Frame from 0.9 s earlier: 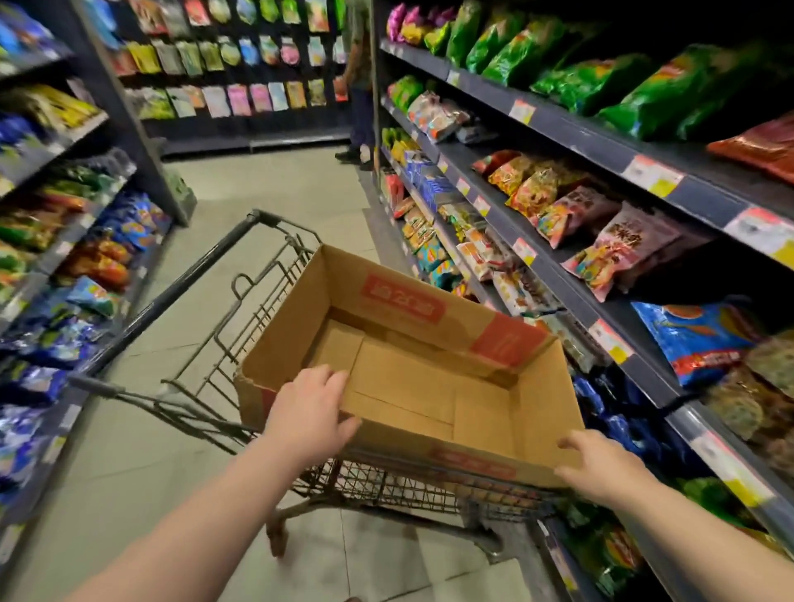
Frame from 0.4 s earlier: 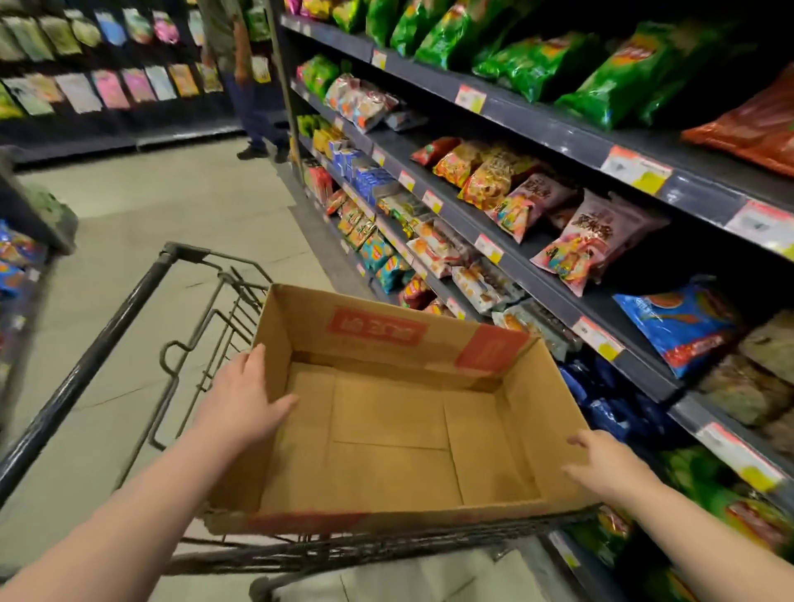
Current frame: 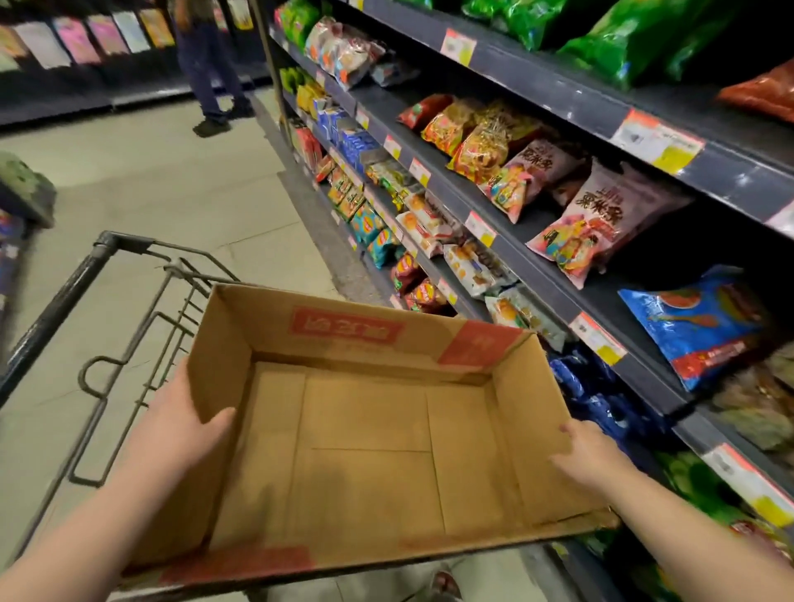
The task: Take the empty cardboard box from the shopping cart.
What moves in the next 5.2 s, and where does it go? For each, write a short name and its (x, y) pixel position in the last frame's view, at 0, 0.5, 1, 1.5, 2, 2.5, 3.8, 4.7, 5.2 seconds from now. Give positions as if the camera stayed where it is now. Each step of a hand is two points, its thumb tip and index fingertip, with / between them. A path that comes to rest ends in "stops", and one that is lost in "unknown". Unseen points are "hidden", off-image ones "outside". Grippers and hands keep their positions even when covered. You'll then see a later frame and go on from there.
empty brown cardboard box with red print: (372, 434) (377, 432) (379, 433) (371, 424) (440, 502) outside hidden hidden hidden
left hand: (236, 411)/(184, 359) (222, 399)/(178, 379) (221, 391)/(173, 392) (187, 365)/(143, 358) (244, 359)/(230, 337) (512, 547)/(484, 472) unknown
right hand: (547, 451)/(560, 422) (538, 428)/(560, 406) (532, 421)/(550, 422) (585, 408)/(614, 406) outside unknown

